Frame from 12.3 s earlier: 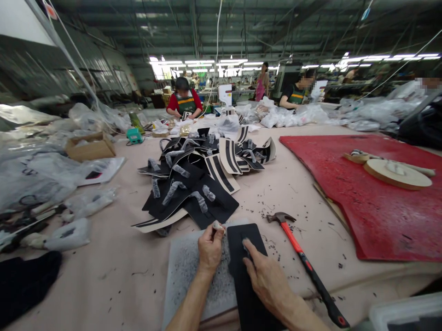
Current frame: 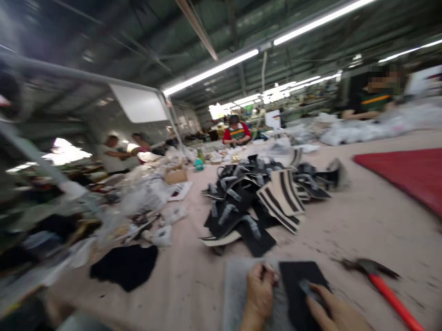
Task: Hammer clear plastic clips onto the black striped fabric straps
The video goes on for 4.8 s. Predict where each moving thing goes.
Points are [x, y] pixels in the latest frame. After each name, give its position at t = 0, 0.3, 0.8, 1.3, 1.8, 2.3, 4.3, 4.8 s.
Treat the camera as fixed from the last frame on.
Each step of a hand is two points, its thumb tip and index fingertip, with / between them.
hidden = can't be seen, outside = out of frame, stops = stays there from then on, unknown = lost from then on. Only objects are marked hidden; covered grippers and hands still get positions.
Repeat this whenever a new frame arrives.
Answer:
claw hammer with red and black handle: [394, 302] [394, 302] [394, 302] [394, 302] [394, 302] outside hidden hidden
small punch tool with white wrapping: [268, 271] [271, 269] [273, 262] [298, 261] [301, 263] [308, 267] hidden hidden
black fabric panel with plastic-wrapped handle: [308, 298] outside [323, 327] [324, 327] [326, 330] outside hidden hidden
left hand: [271, 266]/[273, 268] [275, 270]/[275, 272] [279, 262]/[279, 264] [303, 261]/[304, 263] [305, 265]/[310, 268] [310, 271]/[318, 275] unknown
right hand: [310, 296]/[307, 289] [322, 323]/[318, 303] [317, 311]/[314, 306] [316, 310]/[314, 302] [315, 311]/[315, 304] outside unknown

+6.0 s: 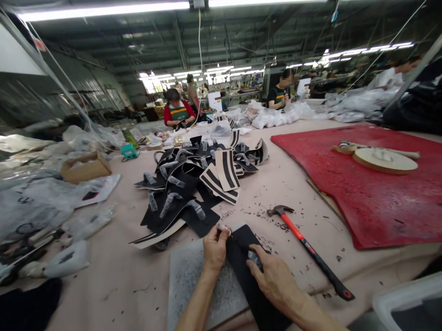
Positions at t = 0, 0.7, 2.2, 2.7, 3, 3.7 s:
claw hammer with red and black handle: [304, 242] [304, 242] [304, 242] [305, 246] [301, 238] [290, 246]
small punch tool with white wrapping: [224, 229] [237, 225] [238, 229] [243, 230] [243, 232] [243, 235]
left hand: [228, 228]/[229, 229] [240, 223]/[241, 224] [241, 231]/[244, 231] [244, 233]/[248, 235] [244, 234]/[249, 237] [244, 235]/[248, 238]
right hand: [252, 258]/[250, 245] [249, 259]/[250, 246] [245, 262]/[250, 251] [305, 250]/[307, 250] [293, 232]/[297, 243] [289, 246]/[297, 256]

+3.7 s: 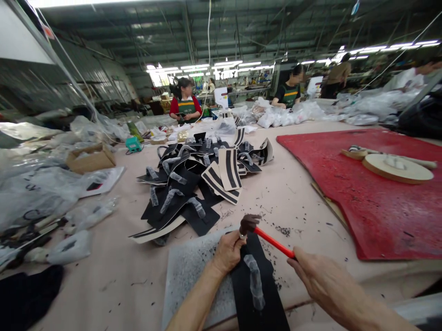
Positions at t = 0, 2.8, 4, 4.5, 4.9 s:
claw hammer with red and black handle: [291, 255] [295, 245] [295, 245] [295, 245] [300, 253]
small punch tool with white wrapping: [242, 235] [219, 239] [236, 232] [238, 233] [240, 234]
black fabric panel with plastic-wrapped handle: [200, 214] [224, 214] [251, 283] [252, 283] [256, 286]
left hand: [243, 236]/[247, 240] [221, 243]/[224, 247] [238, 232]/[240, 232] [239, 234]/[244, 235] [242, 237]/[246, 238]
right hand: [290, 253]/[297, 263] [217, 199]/[220, 196] [246, 269]/[246, 263] [245, 270]/[245, 263] [283, 249]/[286, 239]

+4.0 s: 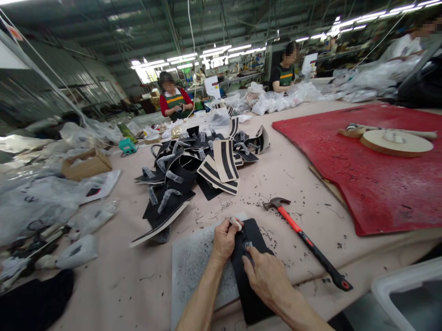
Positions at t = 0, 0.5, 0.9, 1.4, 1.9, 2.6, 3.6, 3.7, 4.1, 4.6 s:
claw hammer with red and black handle: [303, 235] [303, 235] [300, 236] [299, 226] [318, 209] [284, 234] [306, 235] stops
small punch tool with white wrapping: [235, 223] [237, 224] [240, 224] [241, 224] [242, 225] [241, 228] [237, 222] [224, 215] [203, 218] [232, 220]
black fabric panel with plastic-wrapped handle: [254, 269] [255, 269] [258, 272] [258, 272] [258, 272] [258, 272] [259, 271] [258, 272] [263, 255] [259, 269]
left hand: [237, 223]/[240, 223] [239, 225]/[243, 225] [242, 227]/[246, 228] [243, 228]/[247, 232] [243, 230]/[247, 232] [243, 230]/[247, 232] [238, 221]/[240, 223] [227, 214]/[228, 216] [209, 216]/[208, 216] [236, 220]/[237, 218]
right hand: [248, 257]/[248, 251] [247, 258]/[248, 251] [282, 234]/[285, 224] [288, 223]/[293, 234] [294, 221]/[296, 228] [279, 236]/[285, 244] [259, 277]/[246, 268] [259, 276]/[246, 269] [265, 237]/[261, 230] [250, 250]/[249, 240]

